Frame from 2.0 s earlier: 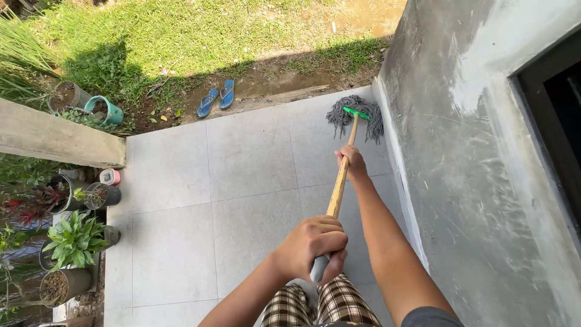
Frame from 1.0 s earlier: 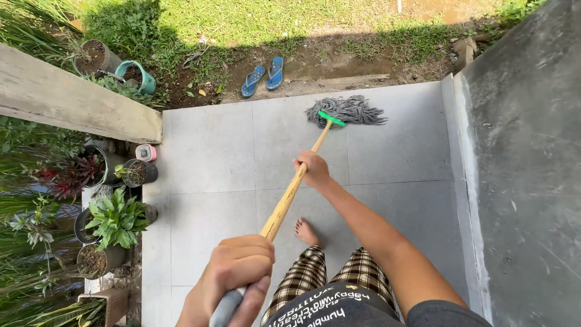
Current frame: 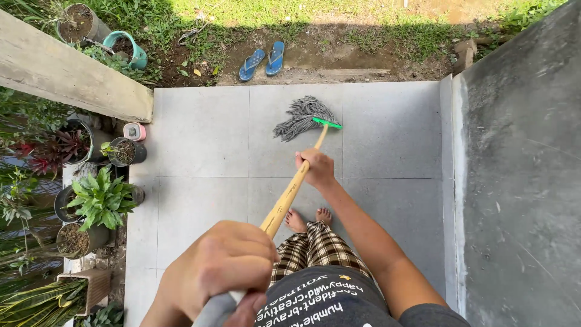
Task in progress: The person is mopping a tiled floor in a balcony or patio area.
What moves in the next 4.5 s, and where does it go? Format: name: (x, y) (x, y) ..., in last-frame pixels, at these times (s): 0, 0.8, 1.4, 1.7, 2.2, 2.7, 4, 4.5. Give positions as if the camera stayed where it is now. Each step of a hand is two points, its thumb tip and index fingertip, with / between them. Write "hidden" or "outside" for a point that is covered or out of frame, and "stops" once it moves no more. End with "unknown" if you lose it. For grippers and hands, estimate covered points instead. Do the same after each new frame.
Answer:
string mop with wooden handle: (301, 173) (276, 142) (131, 141) (202, 129) (348, 143) (209, 170) (386, 218) (229, 309)
left hand: (261, 298)/(242, 285) (160, 161)/(154, 184) (46, 170)/(16, 171) (46, 203)/(41, 198) (288, 168)/(288, 176) (49, 207)/(54, 235) (337, 286)/(329, 287) outside
right hand: (297, 155)/(303, 163) (280, 141)/(287, 145) (147, 140)/(165, 149) (220, 126)/(231, 134) (354, 140)/(359, 142) (210, 165)/(220, 170) (375, 190)/(380, 199) (226, 254)/(233, 255)

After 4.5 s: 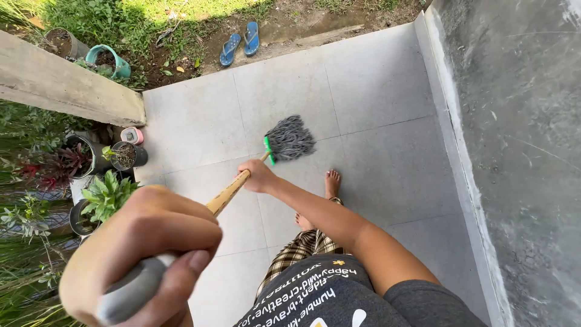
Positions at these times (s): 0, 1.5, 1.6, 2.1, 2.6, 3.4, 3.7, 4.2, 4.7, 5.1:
string mop with wooden handle: (241, 178) (319, 222) (304, 231) (353, 251) (415, 233) outside outside outside outside outside
left hand: (200, 229)/(194, 238) outside outside outside (390, 321)/(377, 321) outside outside outside outside outside
right hand: (235, 178)/(243, 178) (293, 204)/(298, 206) (278, 213)/(282, 217) (313, 216)/(323, 225) (394, 200)/(401, 207) (216, 302)/(222, 302) (230, 311)/(243, 313) (345, 271)/(353, 275) outside outside

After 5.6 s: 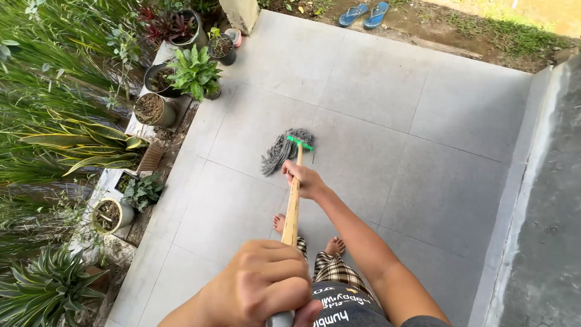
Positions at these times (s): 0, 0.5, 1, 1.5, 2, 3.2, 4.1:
string mop with wooden handle: (295, 186) (249, 108) (202, 113) (214, 27) (178, 32) (178, 32) (101, 77)
left hand: (321, 299)/(288, 299) (220, 145)/(215, 147) (109, 121)/(91, 115) (193, 30)/(182, 26) (133, 28)/(135, 31) (138, 31)/(136, 30) outside
right hand: (290, 178)/(287, 174) (258, 112)/(264, 107) (223, 128)/(233, 139) (226, 45)/(234, 51) (197, 56)/(201, 55) (196, 50)/(204, 54) (135, 123)/(151, 123)

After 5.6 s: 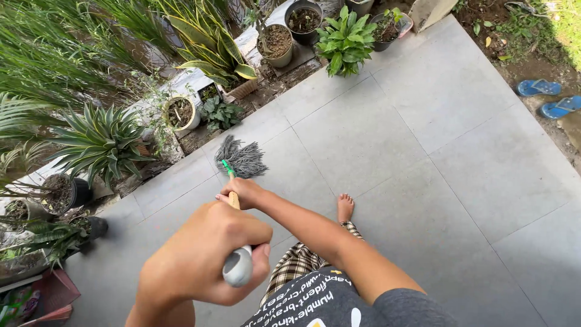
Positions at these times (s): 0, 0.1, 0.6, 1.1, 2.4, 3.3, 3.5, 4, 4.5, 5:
string mop with wooden handle: (233, 197) (233, 195) (308, 156) (236, 197) (263, 131) (172, 273) (193, 265) (307, 189) (227, 241) (189, 258)
left hand: (256, 256)/(237, 257) (241, 270)/(220, 269) (265, 239)/(254, 233) (155, 315)/(137, 318) (197, 182)/(203, 190) outside outside (277, 296)/(269, 293) outside outside
right hand: (217, 198)/(230, 201) (220, 193)/(235, 198) (308, 142)/(316, 150) (248, 181)/(258, 184) (276, 127)/(283, 131) (186, 259)/(202, 256) (207, 241)/(223, 241) (311, 161)/(320, 168) (241, 215)/(251, 215) (209, 237)/(218, 235)

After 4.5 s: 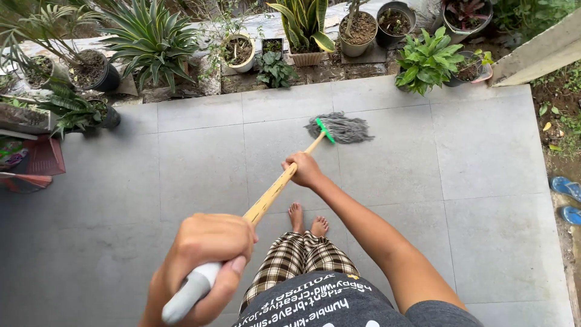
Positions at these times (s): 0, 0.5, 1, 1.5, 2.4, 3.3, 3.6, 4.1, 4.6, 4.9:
string mop with wooden handle: (290, 172) (249, 169) (302, 116) (143, 87) (188, 66) (83, 82) (117, 78) (229, 85) (144, 103) (174, 106)
left hand: (236, 270)/(224, 268) (242, 253)/(227, 255) (238, 147)/(231, 149) outside (45, 45)/(41, 49) outside outside (106, 75)/(108, 80) outside (60, 103)/(32, 93)
right hand: (283, 165)/(290, 169) (247, 169)/(254, 172) (315, 120)/(320, 126) (182, 116)/(188, 119) (229, 93)/(234, 99) (118, 114)/(127, 119) (160, 109)/(169, 115) (256, 98)/(261, 107) (168, 129)/(178, 134) (186, 127)/(195, 135)

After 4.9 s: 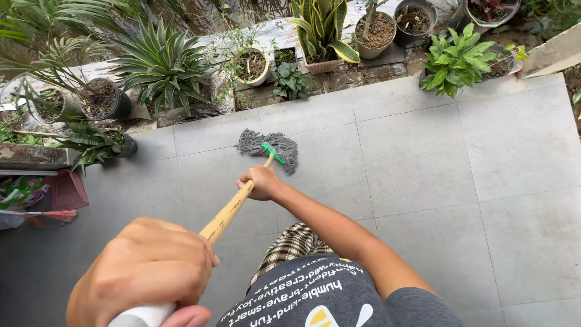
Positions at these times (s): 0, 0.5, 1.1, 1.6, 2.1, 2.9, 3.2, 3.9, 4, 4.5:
string mop with wooden handle: (247, 189) (377, 159) (325, 241) (339, 276) (410, 240) outside outside outside outside outside
left hand: (216, 311)/(178, 300) (355, 230)/(346, 229) outside outside (385, 321)/(379, 326) outside outside outside outside outside
right hand: (238, 184)/(246, 190) (364, 147)/(371, 150) (304, 215)/(309, 213) (303, 237)/(312, 244) (398, 212)/(406, 212) (185, 305)/(194, 305) (225, 304)/(236, 307) (333, 307)/(339, 306) (336, 324)/(341, 320) outside

